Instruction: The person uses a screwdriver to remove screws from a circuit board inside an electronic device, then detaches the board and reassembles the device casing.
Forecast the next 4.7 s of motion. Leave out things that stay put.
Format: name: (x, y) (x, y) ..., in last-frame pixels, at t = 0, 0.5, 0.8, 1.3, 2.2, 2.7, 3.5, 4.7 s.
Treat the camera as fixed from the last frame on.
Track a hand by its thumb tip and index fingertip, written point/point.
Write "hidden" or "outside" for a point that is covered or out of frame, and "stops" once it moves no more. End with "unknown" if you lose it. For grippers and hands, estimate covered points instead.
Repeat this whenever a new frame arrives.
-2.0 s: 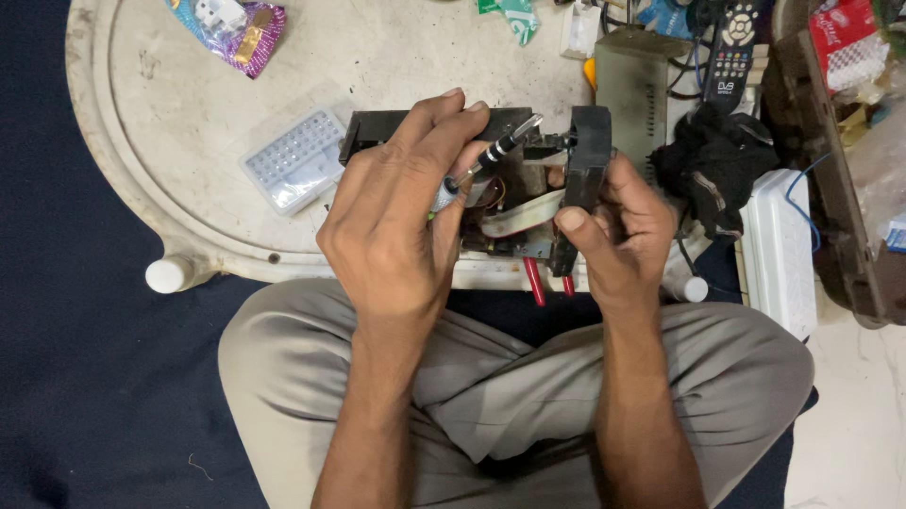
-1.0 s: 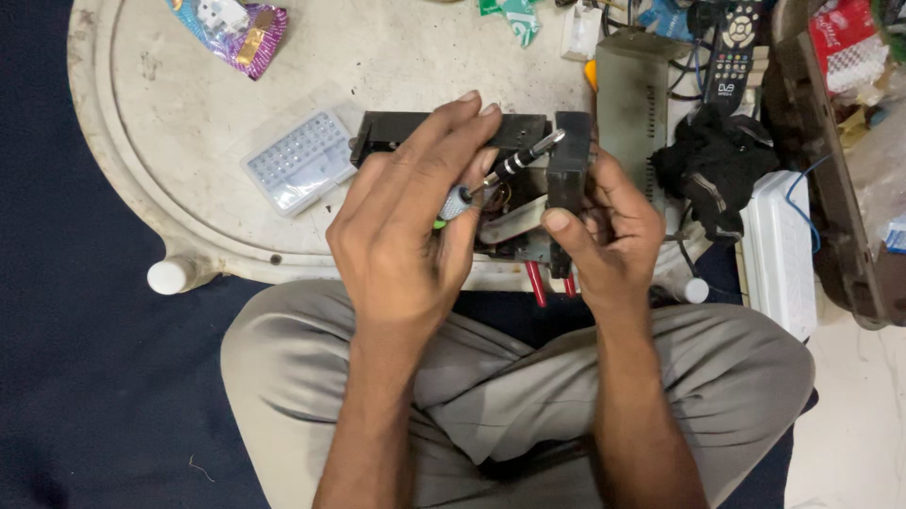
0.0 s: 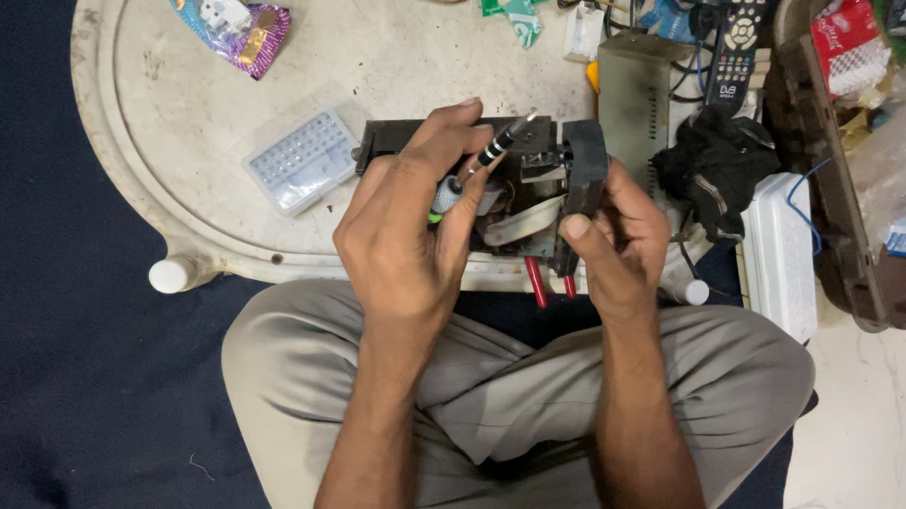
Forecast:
black front panel with green circuit board: (580, 189) (572, 191) (581, 190) (606, 185) (608, 187) (610, 185) (597, 180) (577, 182)
right hand: (569, 217)/(569, 158) (557, 223)/(578, 150) (572, 217)/(576, 154) (611, 209)/(602, 140) (598, 210)/(585, 173) (598, 210)/(587, 170) (589, 207)/(592, 138) (565, 209)/(568, 151)

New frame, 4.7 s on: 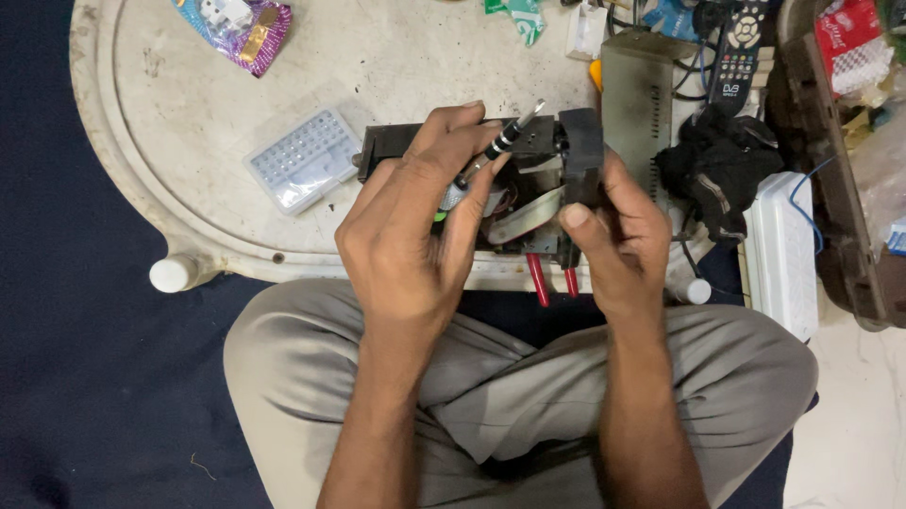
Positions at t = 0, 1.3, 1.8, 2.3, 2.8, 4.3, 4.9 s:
precision screwdriver with green and gray handle: (478, 164) (468, 166) (459, 159) (455, 157) (458, 155) (418, 166) (423, 162)
black front panel with green circuit board: (580, 180) (616, 181) (635, 171) (631, 174) (600, 182) (559, 185) (559, 185)
left hand: (492, 167)/(481, 136) (488, 163)/(473, 136) (481, 157)/(461, 135) (481, 155)/(457, 133) (483, 158)/(453, 138) (463, 165)/(442, 143) (465, 163)/(443, 136)
right hand: (568, 207)/(572, 148) (633, 204)/(624, 134) (666, 191)/(635, 124) (665, 193)/(629, 129) (603, 211)/(608, 142) (553, 220)/(621, 145) (557, 216)/(588, 157)

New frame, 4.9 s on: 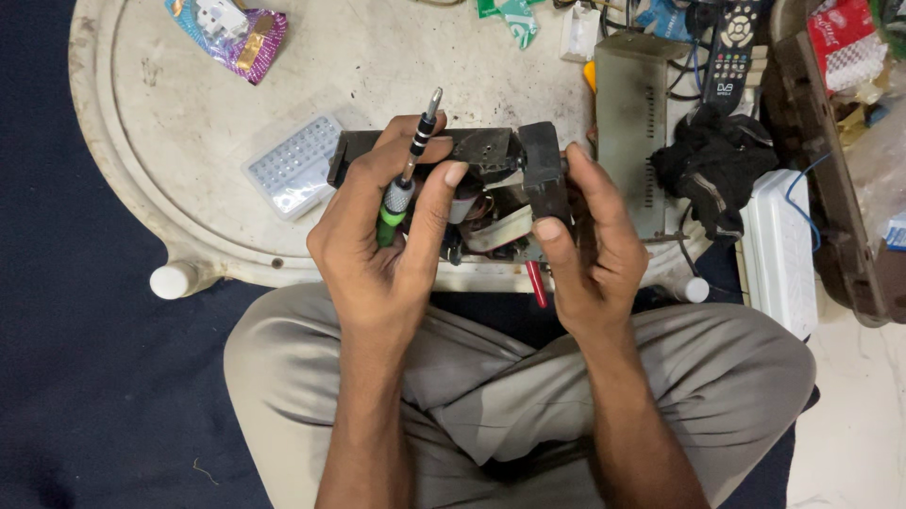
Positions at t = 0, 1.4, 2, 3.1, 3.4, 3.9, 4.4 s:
precision screwdriver with green and gray handle: (408, 171) (412, 168) (424, 181) (436, 184) (443, 189) (467, 201) (564, 388)
open set-top box chassis with circuit boards: (452, 195) (450, 195) (458, 196) (455, 206) (464, 206) (482, 229) (535, 376)
black front panel with green circuit board: (546, 189) (556, 185) (551, 188) (572, 195) (566, 191) (566, 197) (629, 323)
left hand: (449, 171)/(427, 146) (452, 169)/(430, 147) (461, 174)/(437, 163) (468, 185)/(442, 167) (471, 183)/(446, 168) (487, 201)/(463, 182) (567, 381)/(552, 392)
right hand: (546, 220)/(575, 162) (553, 221)/(583, 170) (549, 219)/(591, 172) (588, 224)/(619, 167) (561, 219)/(600, 163) (563, 219)/(598, 162) (634, 333)/(674, 248)

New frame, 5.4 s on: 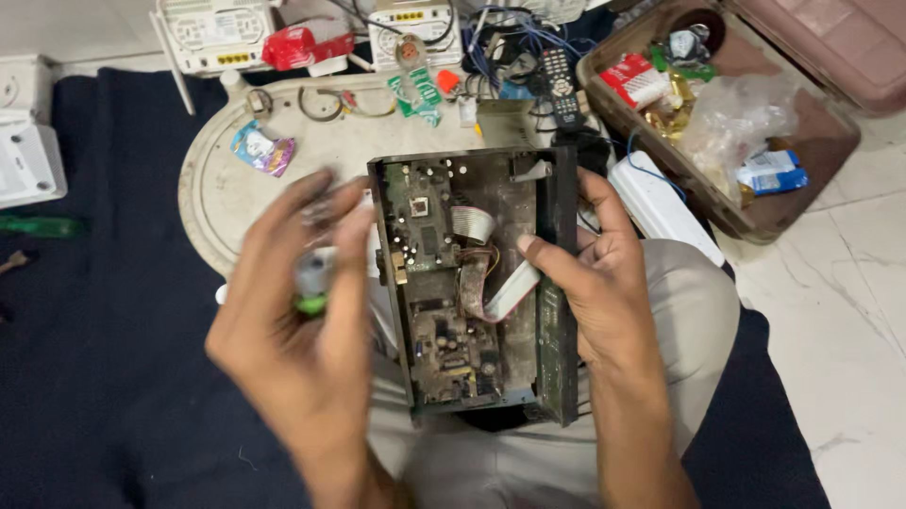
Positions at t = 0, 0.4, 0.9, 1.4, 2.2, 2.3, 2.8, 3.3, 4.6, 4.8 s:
precision screwdriver with green and gray handle: (314, 257) (341, 294) (313, 281) (293, 329) (277, 326) (270, 313) (291, 226) (274, 151) (296, 96) (294, 97)
open set-top box chassis with circuit boards: (467, 283) (458, 280) (445, 268) (438, 264) (420, 235) (417, 225) (399, 181) (381, 115) (377, 87) (376, 89)
black front panel with green circuit board: (559, 283) (555, 282) (569, 275) (610, 257) (597, 226) (595, 215) (518, 163) (474, 98) (455, 82) (455, 83)
left hand: (359, 231)/(340, 192) (403, 299)/(343, 238) (378, 280)/(325, 223) (379, 322)/(298, 261) (361, 309)/(272, 254) (356, 301)/(265, 239) (354, 218)/(290, 170) (338, 145)/(279, 99) (344, 95)/(307, 67) (341, 97)/(306, 68)
right hand: (525, 242)/(554, 171) (524, 234)/(555, 159) (540, 210)/(571, 152) (573, 227)/(637, 167) (541, 224)/(612, 158) (537, 211)/(607, 145) (478, 132)/(515, 64) (463, 52)/(464, 10) (456, 43)/(441, 55) (453, 43)/(439, 53)

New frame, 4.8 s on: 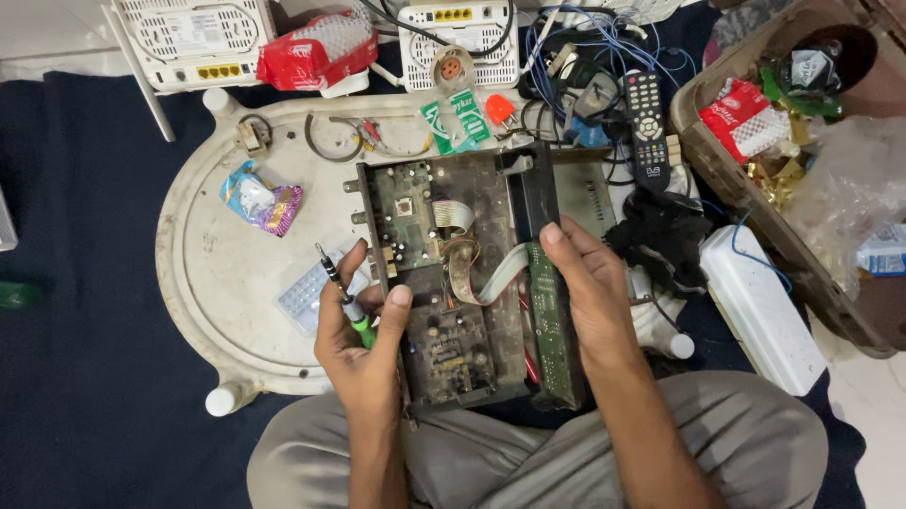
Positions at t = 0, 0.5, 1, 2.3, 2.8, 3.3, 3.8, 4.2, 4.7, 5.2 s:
precision screwdriver with green and gray handle: (344, 294) (344, 297) (346, 300) (345, 300) (350, 300) (346, 296) (334, 305) stops
black front panel with green circuit board: (546, 276) (546, 275) (542, 277) (532, 270) (526, 273) (527, 274) (525, 279) (528, 276) (522, 275) (520, 271)
left hand: (403, 292)/(360, 250) (402, 295)/(360, 254) (402, 298)/(360, 256) (400, 295)/(358, 254) (404, 296)/(361, 258) (400, 293)/(358, 255) (390, 301)/(345, 260) stops
right hand: (549, 231)/(525, 229) (547, 233)/(527, 220) (542, 235)/(534, 220) (527, 245)/(525, 211) (519, 243)/(514, 215) (521, 250)/(510, 220) (514, 260)/(504, 218) (522, 254)/(508, 222) (512, 250)/(502, 217) (511, 243)/(502, 211)

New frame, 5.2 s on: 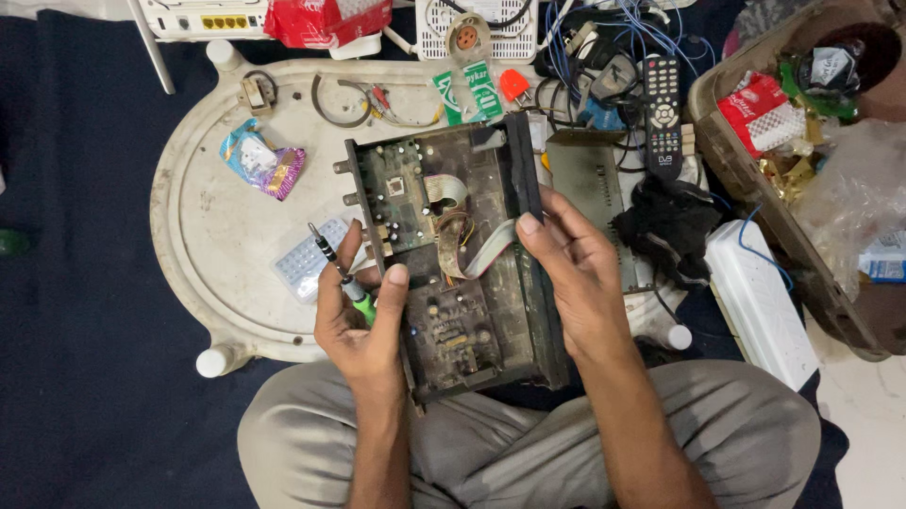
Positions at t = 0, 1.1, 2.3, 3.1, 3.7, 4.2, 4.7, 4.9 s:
precision screwdriver with green and gray handle: (344, 274) (334, 281) (352, 262) (352, 257) (357, 259) (367, 264) (387, 260) (390, 264)
open set-top box chassis with circuit boards: (447, 262) (431, 257) (442, 264) (429, 260) (433, 262) (430, 276) (440, 275) (439, 280)
black front panel with green circuit board: (532, 252) (545, 236) (535, 246) (521, 244) (513, 242) (496, 257) (501, 263) (499, 268)
left hand: (400, 275)/(355, 234) (397, 275)/(345, 236) (401, 268)/(362, 234) (376, 259)/(366, 238) (381, 258)/(373, 242) (381, 268)/(364, 261) (396, 262)/(384, 261) (398, 270)/(385, 267)
right hand: (526, 222)/(518, 190) (543, 217)/(545, 171) (536, 218)/(527, 191) (536, 208)/(503, 203) (522, 207)/(499, 212) (471, 249)/(473, 229) (483, 268)/(484, 241) (482, 273)/(488, 244)

